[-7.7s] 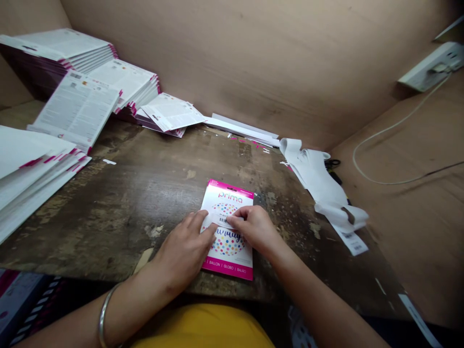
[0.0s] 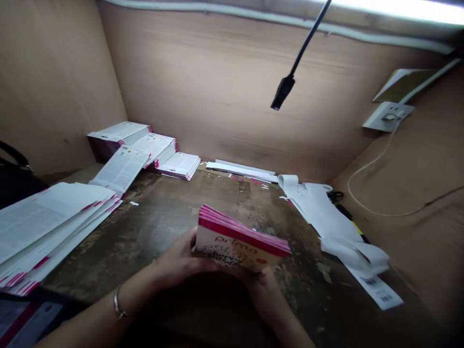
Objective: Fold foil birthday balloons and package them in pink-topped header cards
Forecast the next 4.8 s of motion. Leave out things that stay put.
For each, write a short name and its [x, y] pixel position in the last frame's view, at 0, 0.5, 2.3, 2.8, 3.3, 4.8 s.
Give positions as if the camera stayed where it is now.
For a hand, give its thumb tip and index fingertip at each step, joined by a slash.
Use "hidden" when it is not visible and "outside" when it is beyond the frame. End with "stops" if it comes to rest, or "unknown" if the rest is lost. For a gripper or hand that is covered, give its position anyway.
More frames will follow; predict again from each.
pink-topped balloon packet bundle: [238, 247] [221, 252] hidden hidden [227, 228] [222, 258]
white paper band strip: hidden hidden [248, 171] [249, 172] [254, 167] [264, 272]
left hand: [214, 261]/[216, 231] [212, 248]/[205, 220] [222, 167]/[222, 165] [223, 170]/[223, 167] [232, 170]/[229, 172] [203, 284]/[211, 277]
right hand: [242, 261]/[236, 250] [236, 238]/[232, 236] unknown

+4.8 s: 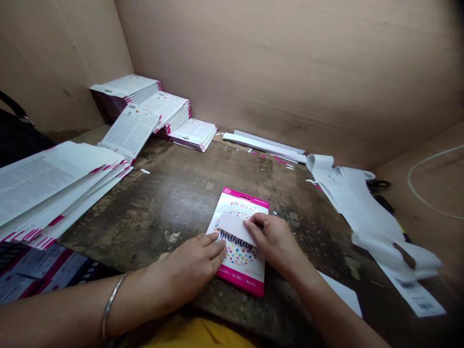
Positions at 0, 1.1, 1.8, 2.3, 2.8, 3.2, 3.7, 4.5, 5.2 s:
pink-topped balloon packet bundle: [239, 240] [234, 236] [246, 245] [240, 251] [243, 256] [249, 259] [256, 254] [246, 250] [246, 243]
white paper band strip: [290, 263] [286, 251] [291, 254] [286, 261] [276, 252] [256, 259] [257, 245] [246, 241] [245, 241]
left hand: [217, 263]/[225, 256] [216, 220]/[214, 207] [247, 235]/[236, 217] [244, 238]/[231, 216] [244, 246]/[229, 217] [241, 244]/[233, 218] [232, 232]/[242, 239] [225, 235]/[224, 240] [229, 231]/[231, 232]
right hand: [246, 221]/[249, 233] [242, 256]/[235, 238] [275, 244]/[284, 221] [294, 248]/[302, 225] [259, 271]/[277, 243] [280, 261]/[265, 246] [283, 249]/[267, 238] [263, 246]/[256, 249] [216, 278]/[229, 236]

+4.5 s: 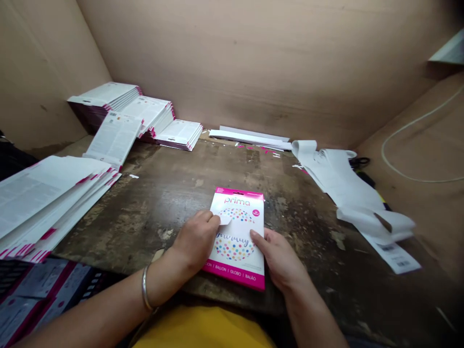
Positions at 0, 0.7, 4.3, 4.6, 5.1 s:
small barcode sticker: hidden hidden [397, 255] [247, 219] [230, 219]
left hand: [216, 226]/[217, 232] [219, 222]/[222, 222] [221, 248]/[227, 233] [221, 251]/[226, 234] [219, 249]/[223, 233]
right hand: [251, 231]/[246, 235] [210, 265]/[220, 227] [369, 257]/[374, 257] [247, 222]/[253, 226] [233, 218]/[241, 221]

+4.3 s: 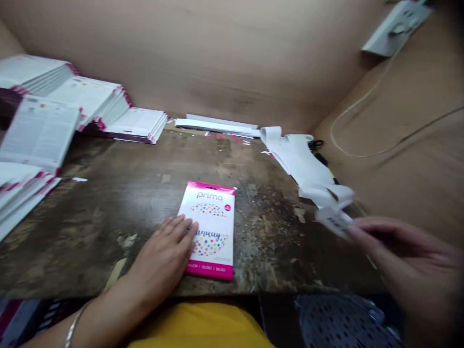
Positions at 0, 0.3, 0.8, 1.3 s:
small barcode sticker: [335, 222] [214, 211] [196, 213] [196, 221]
right hand: [316, 228]/[320, 227] [213, 214]/[221, 216] [198, 212]/[208, 213] [195, 216]/[206, 218]

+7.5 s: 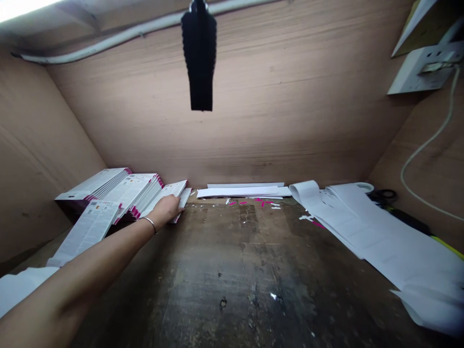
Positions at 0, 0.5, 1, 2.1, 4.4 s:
pink-topped balloon packet bundle: [165, 198] [166, 198] [212, 310] outside hidden
left hand: [182, 208]/[180, 202] [182, 203]/[180, 198] [184, 283]/[205, 277] outside [218, 195]/[218, 191]

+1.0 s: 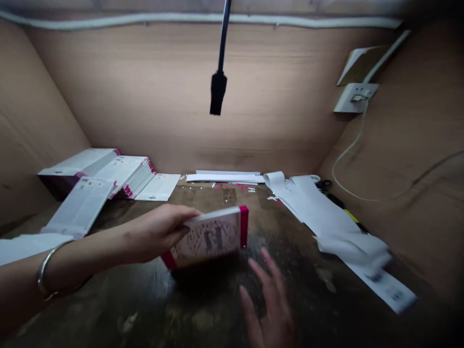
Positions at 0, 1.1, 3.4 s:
pink-topped balloon packet bundle: [207, 238] [198, 303] hidden
left hand: [189, 223]/[202, 222] [172, 329]/[184, 301] [206, 179]/[206, 177]
right hand: [254, 290]/[263, 260] [200, 325]/[195, 295] unknown

